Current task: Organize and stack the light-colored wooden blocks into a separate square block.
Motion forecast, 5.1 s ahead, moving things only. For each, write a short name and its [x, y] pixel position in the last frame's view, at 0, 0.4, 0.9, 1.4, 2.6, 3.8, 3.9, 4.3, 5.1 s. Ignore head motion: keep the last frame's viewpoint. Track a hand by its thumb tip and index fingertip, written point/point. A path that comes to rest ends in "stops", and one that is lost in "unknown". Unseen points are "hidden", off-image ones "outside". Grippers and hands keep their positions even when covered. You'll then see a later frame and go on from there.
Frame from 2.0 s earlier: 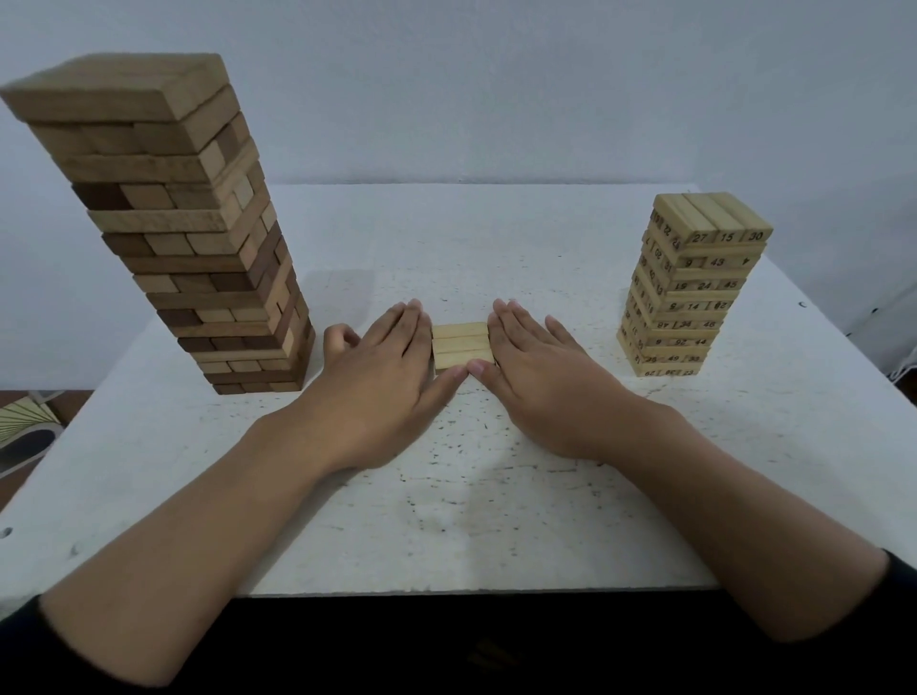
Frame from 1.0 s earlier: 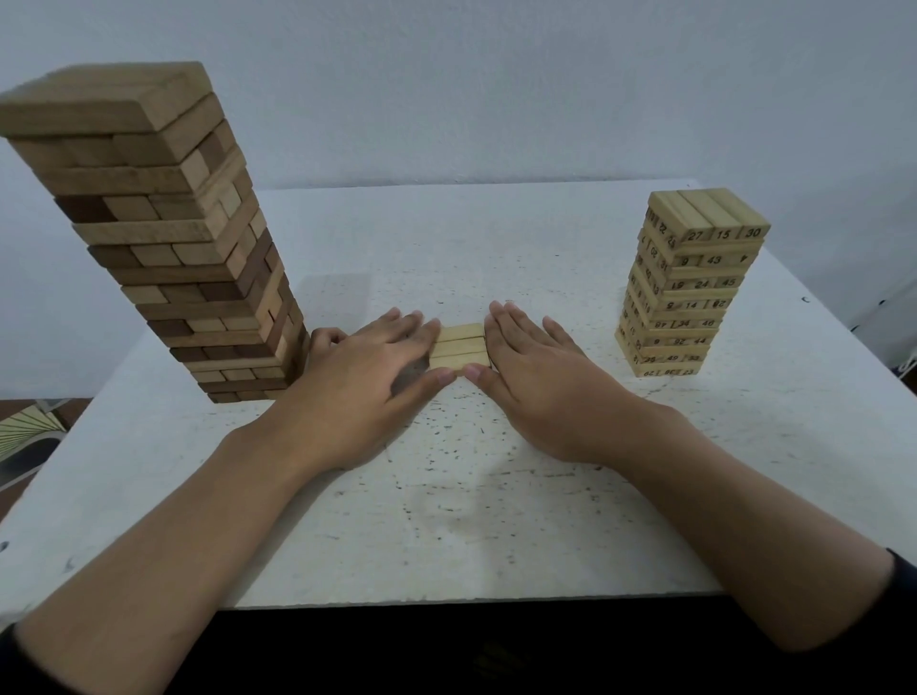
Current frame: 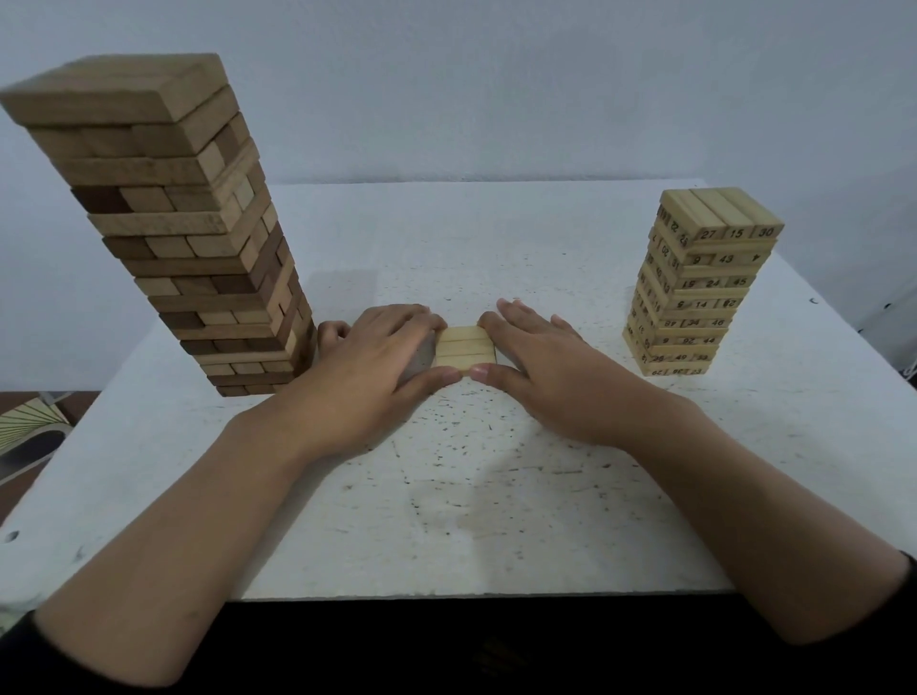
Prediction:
row of three light wooden blocks: [466, 348] [465, 351] [466, 344] [498, 187] [720, 194] stops
left hand: [461, 364]/[451, 328] [464, 368]/[453, 330] [466, 367]/[447, 334] [485, 200]/[477, 166] [791, 191]/[716, 171] [730, 164]/[685, 144] [732, 180]/[726, 148] [741, 195]/[768, 183] [731, 189]/[760, 175]
right hand: [472, 362]/[477, 321] [482, 369]/[478, 327] [485, 363]/[480, 331] [526, 194]/[512, 169] [783, 195]/[734, 174] [837, 157]/[756, 151] [832, 162]/[755, 149] [801, 177]/[739, 184] [824, 175]/[726, 176]

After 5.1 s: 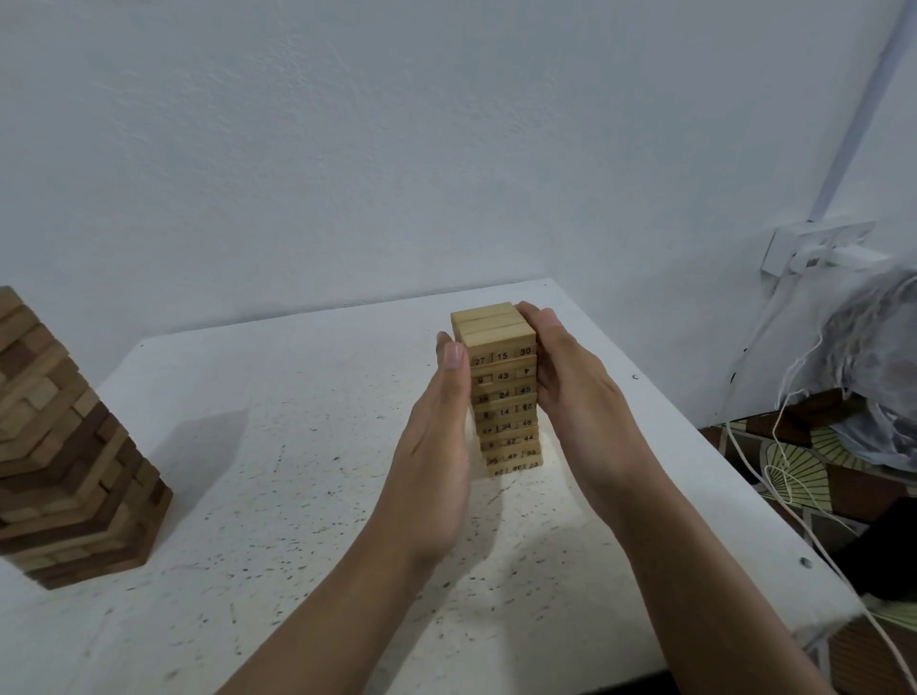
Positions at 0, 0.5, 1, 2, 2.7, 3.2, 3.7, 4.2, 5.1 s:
left hand: [452, 343]/[497, 318] [467, 419]/[523, 406] [492, 430]/[535, 411] [483, 433]/[532, 418] [476, 418]/[530, 416] [475, 414]/[546, 418] [457, 403]/[514, 386] [478, 395]/[532, 374] [464, 351]/[527, 324]
right hand: [540, 313]/[484, 315] [555, 375]/[503, 402] [552, 377]/[490, 403] [552, 379]/[492, 405] [554, 378]/[496, 409] [551, 379]/[491, 408] [576, 347]/[527, 342] [557, 359]/[494, 387] [560, 319]/[493, 327]

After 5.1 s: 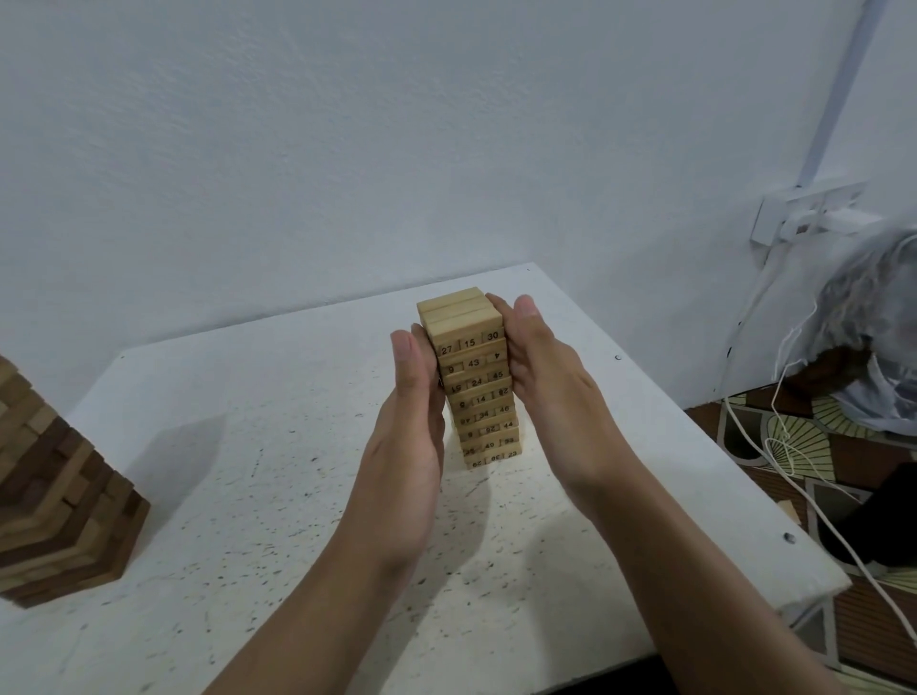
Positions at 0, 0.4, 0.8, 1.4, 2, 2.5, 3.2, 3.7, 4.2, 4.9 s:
row of three light wooden blocks: [460, 312] [460, 312] [460, 312] [460, 312] [459, 313] [415, 318] [276, 338] [200, 353] [174, 361] [174, 361]
small light numbered block tower: [477, 390] [477, 390] [477, 390] [477, 389] [475, 389] [436, 392] [332, 407] [285, 416] [278, 419] [224, 434]
left hand: [410, 341]/[483, 309] [418, 345]/[482, 315] [443, 441]/[409, 362] [485, 470]/[450, 361] [487, 462]/[465, 370] [451, 465]/[434, 384] [349, 480]/[344, 404] [304, 493]/[296, 414] [295, 495]/[271, 403] [123, 372]/[207, 341]
right hand: [520, 301]/[453, 314] [517, 306]/[449, 325] [563, 344]/[537, 328] [509, 460]/[492, 364] [498, 458]/[488, 367] [462, 461]/[456, 370] [363, 475]/[364, 388] [314, 484]/[320, 398] [305, 493]/[315, 392] [293, 337]/[293, 323]

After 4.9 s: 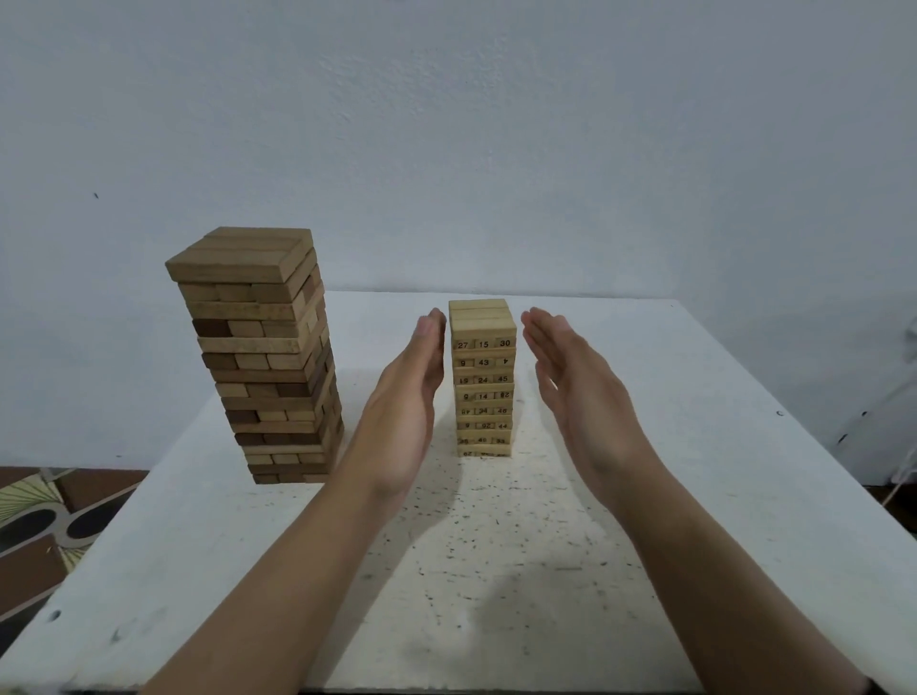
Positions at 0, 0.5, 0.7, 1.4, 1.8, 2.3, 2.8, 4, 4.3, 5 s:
left hand: [441, 315]/[468, 305] [448, 315]/[509, 312] [451, 314]/[514, 314] [450, 318]/[505, 321] [451, 317]/[506, 318] [453, 309]/[519, 311] [439, 322]/[503, 329] [449, 336]/[511, 346] [448, 336]/[507, 345] [452, 344]/[513, 349]
right hand: [549, 319]/[524, 306] [528, 306]/[466, 321] [529, 307]/[467, 320] [529, 310]/[468, 325] [531, 310]/[469, 322] [530, 306]/[468, 320] [533, 318]/[472, 332] [533, 332]/[461, 350] [531, 331]/[459, 353] [532, 335]/[466, 350]

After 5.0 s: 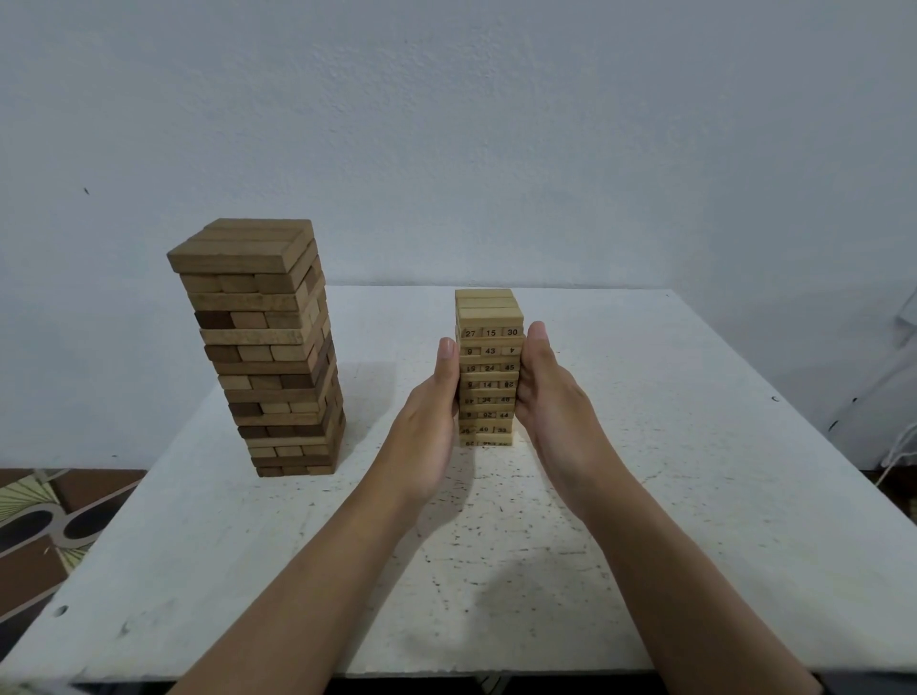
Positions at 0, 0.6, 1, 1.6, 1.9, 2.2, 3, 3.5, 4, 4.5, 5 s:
left hand: [455, 333]/[515, 338] [454, 337]/[511, 341] [455, 335]/[514, 346] [454, 287]/[522, 300] [458, 294]/[535, 305] [458, 294]/[531, 303] [446, 390]/[439, 341] [315, 506]/[343, 526] [257, 484]/[243, 410] [274, 476]/[292, 404] [285, 470]/[301, 405]
right hand: [533, 323]/[468, 339] [534, 330]/[470, 340] [534, 333]/[471, 341] [534, 296]/[474, 307] [533, 298]/[471, 309] [532, 298]/[471, 310] [580, 356]/[554, 372] [399, 436]/[385, 418] [320, 473]/[366, 383] [304, 481]/[341, 377] [312, 464]/[321, 400]

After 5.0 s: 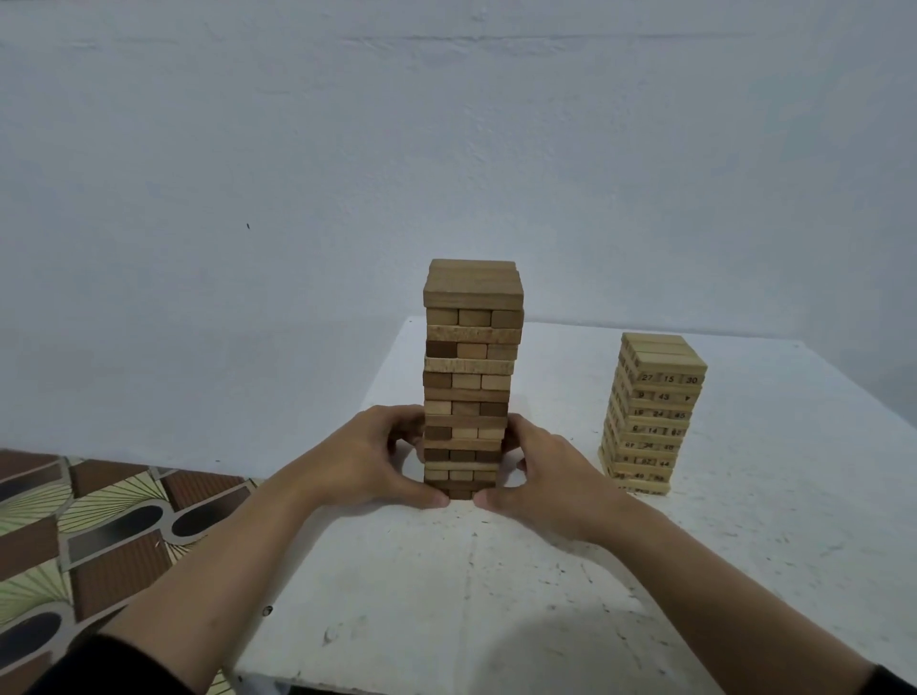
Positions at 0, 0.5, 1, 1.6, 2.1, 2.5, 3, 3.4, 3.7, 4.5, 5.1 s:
tall mixed brown block tower: [468, 380] [501, 371] [521, 361] stops
left hand: [445, 497]/[456, 434] [472, 483]/[481, 423] [493, 470]/[499, 413] [501, 462]/[476, 371] [511, 411]/[519, 364] [495, 407]/[518, 372] [492, 395]/[499, 345] [486, 347]/[492, 281] [486, 347]/[522, 280] [504, 244]/[545, 243] [504, 257]/[582, 262]
right hand: [471, 494]/[476, 431] [500, 478]/[498, 421] [522, 466]/[513, 416] [535, 421]/[527, 366] [524, 416]/[536, 347] [528, 420]/[516, 358] [537, 403]/[540, 334] [564, 338]/[580, 273] [559, 334]/[537, 276] [579, 265]/[556, 268] [577, 260]/[538, 263]

